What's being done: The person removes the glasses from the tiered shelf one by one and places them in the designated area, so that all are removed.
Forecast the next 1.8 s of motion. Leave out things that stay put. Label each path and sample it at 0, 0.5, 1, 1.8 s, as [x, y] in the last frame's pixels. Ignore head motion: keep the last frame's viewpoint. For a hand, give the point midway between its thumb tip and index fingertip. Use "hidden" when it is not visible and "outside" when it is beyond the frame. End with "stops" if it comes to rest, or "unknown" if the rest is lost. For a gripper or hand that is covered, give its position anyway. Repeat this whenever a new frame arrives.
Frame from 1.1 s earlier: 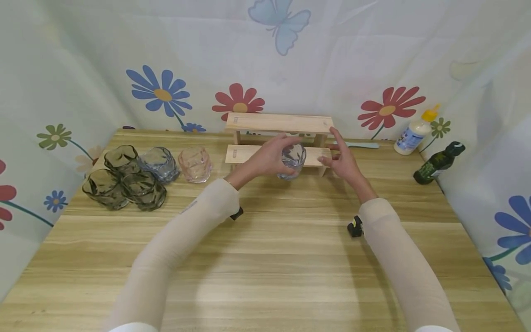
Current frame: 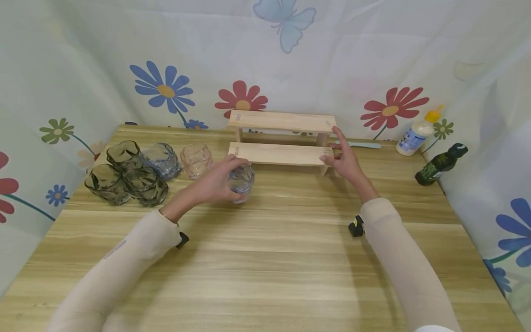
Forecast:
clear blue-gray drinking glass: [241, 184] [215, 183] [195, 185] [189, 189]
left hand: [244, 181] [220, 180] [200, 181] [191, 183]

